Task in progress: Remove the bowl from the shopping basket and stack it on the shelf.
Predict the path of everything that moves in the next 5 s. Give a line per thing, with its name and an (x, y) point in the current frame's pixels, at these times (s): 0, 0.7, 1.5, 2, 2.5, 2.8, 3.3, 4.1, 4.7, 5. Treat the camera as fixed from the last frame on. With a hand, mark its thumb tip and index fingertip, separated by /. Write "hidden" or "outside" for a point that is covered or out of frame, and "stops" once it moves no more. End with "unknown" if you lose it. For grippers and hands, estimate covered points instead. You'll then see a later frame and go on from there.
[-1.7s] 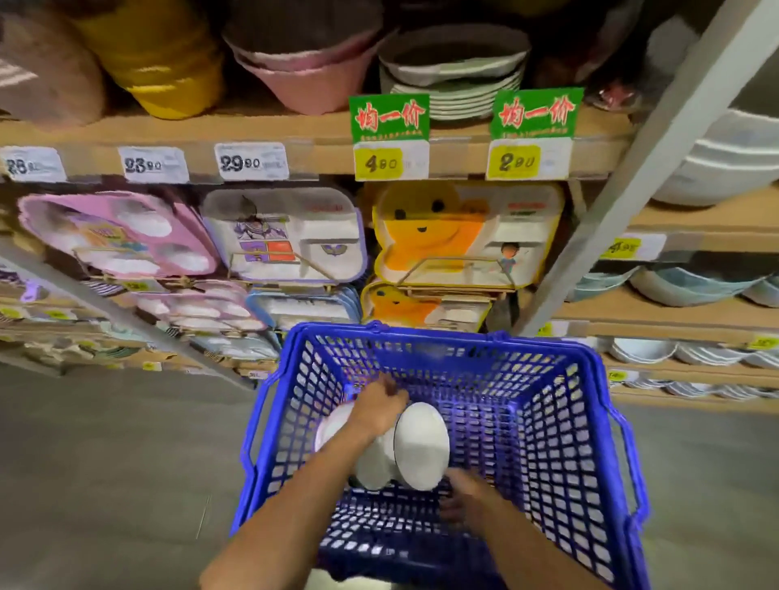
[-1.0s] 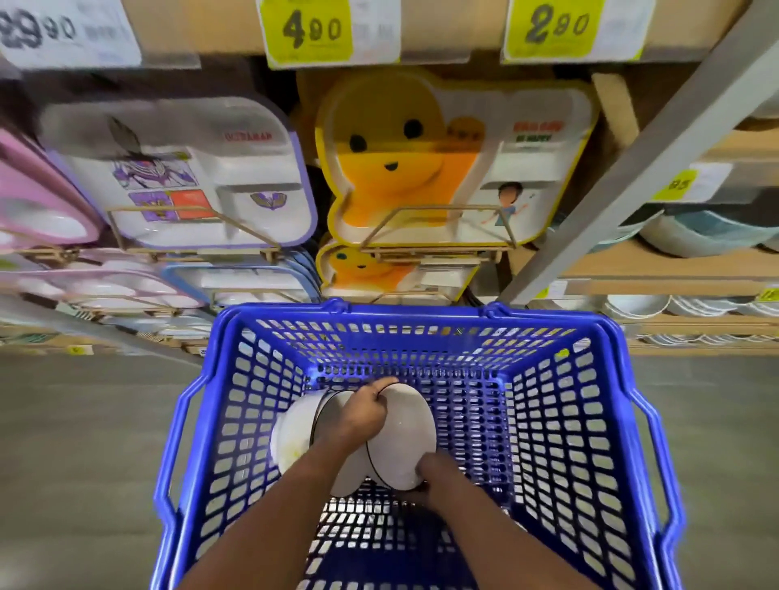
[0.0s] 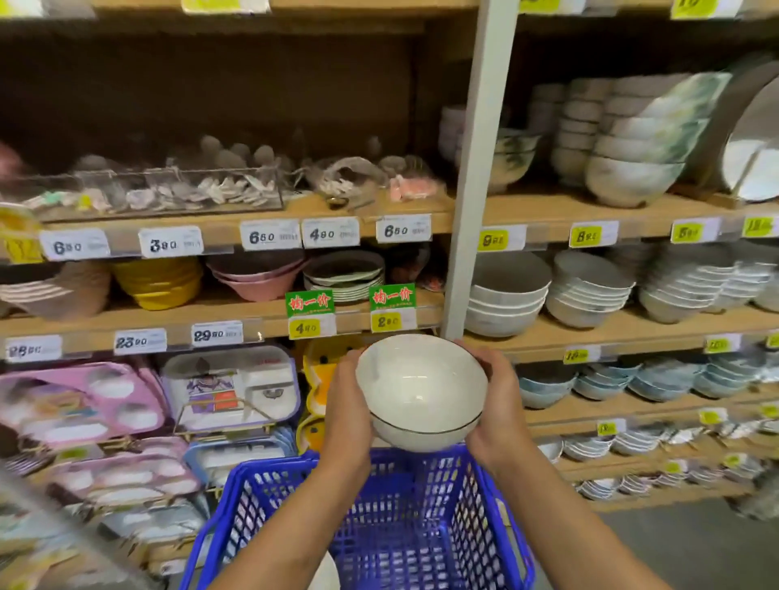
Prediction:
white bowl with green floral pattern: (421, 392) (699, 316) (611, 188) (563, 164) (555, 158) (560, 153) (522, 88) (489, 131) (491, 131) (507, 125)
left hand: (358, 351)/(388, 355) (638, 269)/(666, 263) (578, 158)/(568, 148) (560, 143)/(515, 141) (544, 130)/(523, 127) (523, 126)/(562, 120) (481, 54)/(463, 64) (454, 99)/(446, 113) (460, 101)/(457, 116) (465, 101)/(462, 115)
right hand: (471, 348)/(447, 343) (754, 255)/(726, 258) (658, 129)/(622, 150) (596, 136)/(591, 127) (586, 123)/(572, 125) (595, 119)/(573, 119) (570, 67)/(572, 64) (539, 96)/(519, 103) (542, 96)/(529, 102) (565, 89)/(555, 97)

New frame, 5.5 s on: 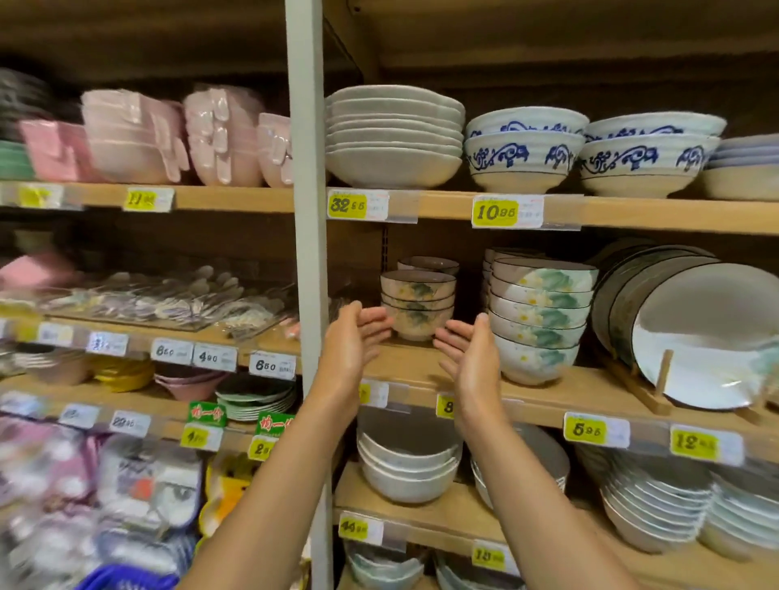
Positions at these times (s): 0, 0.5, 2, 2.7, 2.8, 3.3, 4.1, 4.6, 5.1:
white bowl with green floral pattern: hidden outside outside outside outside outside (78, 541) (353, 484) (440, 415)
left hand: (354, 307)/(390, 311) (89, 529)/(155, 527) outside outside outside outside (75, 461)/(100, 462) (287, 408)/(326, 393) (378, 360)/(412, 355)
right hand: (479, 316)/(441, 321) (312, 528)/(285, 538) outside outside outside outside (198, 480)/(164, 483) (452, 450)/(456, 393) (505, 389)/(504, 348)

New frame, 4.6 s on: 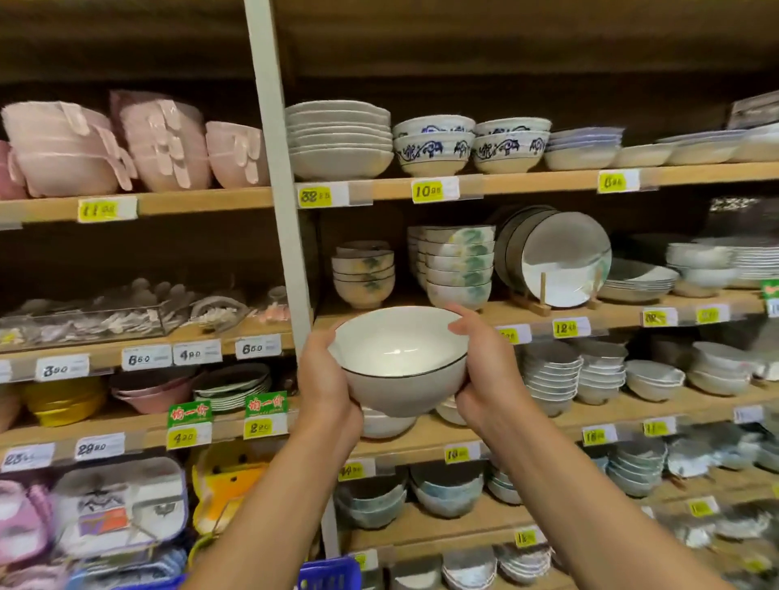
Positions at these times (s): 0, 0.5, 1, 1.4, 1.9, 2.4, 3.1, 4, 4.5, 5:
white bowl with green floral pattern: (400, 359) (432, 320) (384, 293) (370, 289) (369, 298) (369, 304) stops
left hand: (339, 332)/(363, 316) (381, 298)/(408, 286) (346, 273)/(366, 270) (338, 274)/(345, 271) (333, 282)/(337, 278) (332, 290)/(341, 284) (323, 298)/(357, 296) outside outside outside
right hand: (450, 330)/(442, 301) (464, 300)/(457, 277) (412, 266)/(399, 267) (391, 273)/(392, 262) (388, 284)/(380, 282) (390, 291)/(389, 280) (419, 284)/(415, 265) outside outside outside

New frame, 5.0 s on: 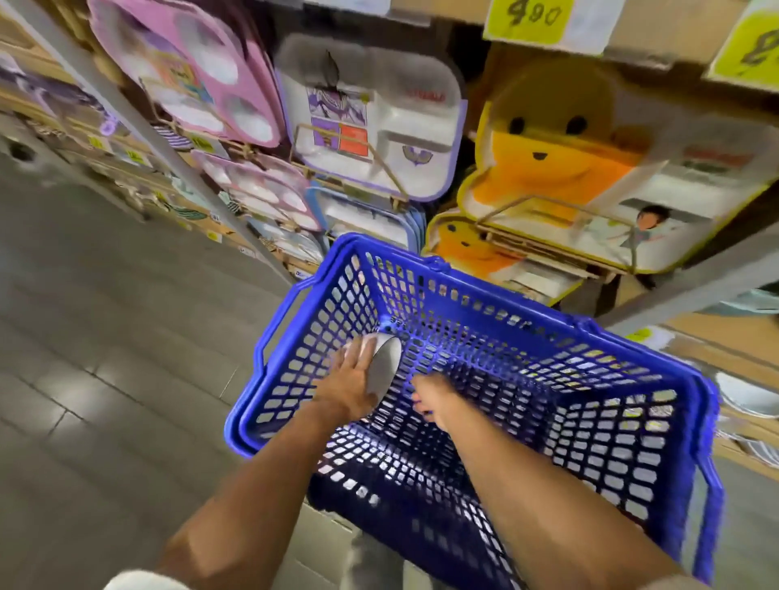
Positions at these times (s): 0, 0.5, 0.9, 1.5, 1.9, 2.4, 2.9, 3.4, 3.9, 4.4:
white bowl with green floral pattern: (376, 369) (391, 384) (414, 330) (673, 187) hidden hidden hidden hidden hidden hidden
left hand: (373, 396)/(370, 336) (362, 359)/(379, 325) (355, 318)/(385, 276) unknown
right hand: (418, 381)/(419, 382) (420, 357)/(411, 368) (471, 297)/(451, 291) outside unknown

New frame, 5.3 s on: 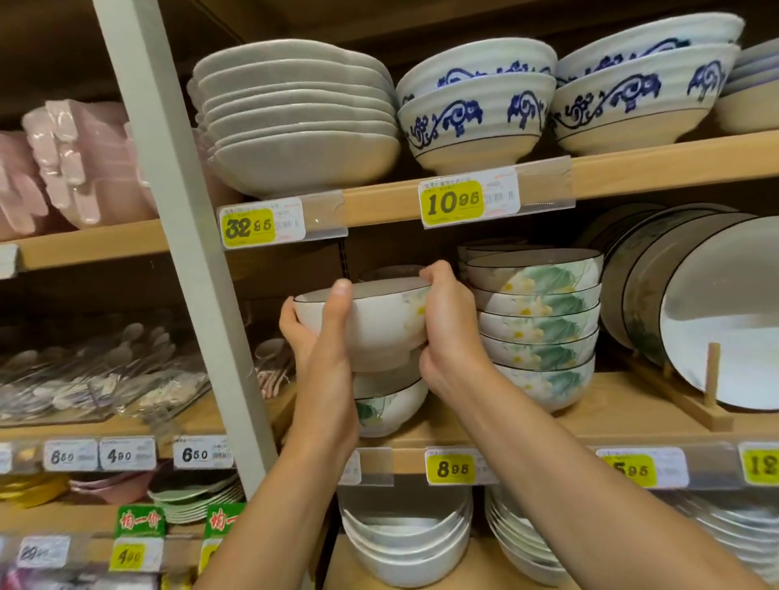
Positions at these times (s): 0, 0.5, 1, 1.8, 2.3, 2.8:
white bowl with green floral pattern: (365, 324) (362, 323) (360, 358) (368, 360) stops
left hand: (338, 287)/(319, 280) (299, 294)/(327, 302) (277, 321)/(325, 327) (308, 334)/(331, 331) (306, 340)/(333, 338) (287, 331)/(312, 324)
right hand: (418, 272)/(404, 276) (419, 277)/(394, 295) (415, 319)/(402, 315) (420, 336)/(415, 322) (401, 327)/(397, 325) (414, 327)/(419, 318)

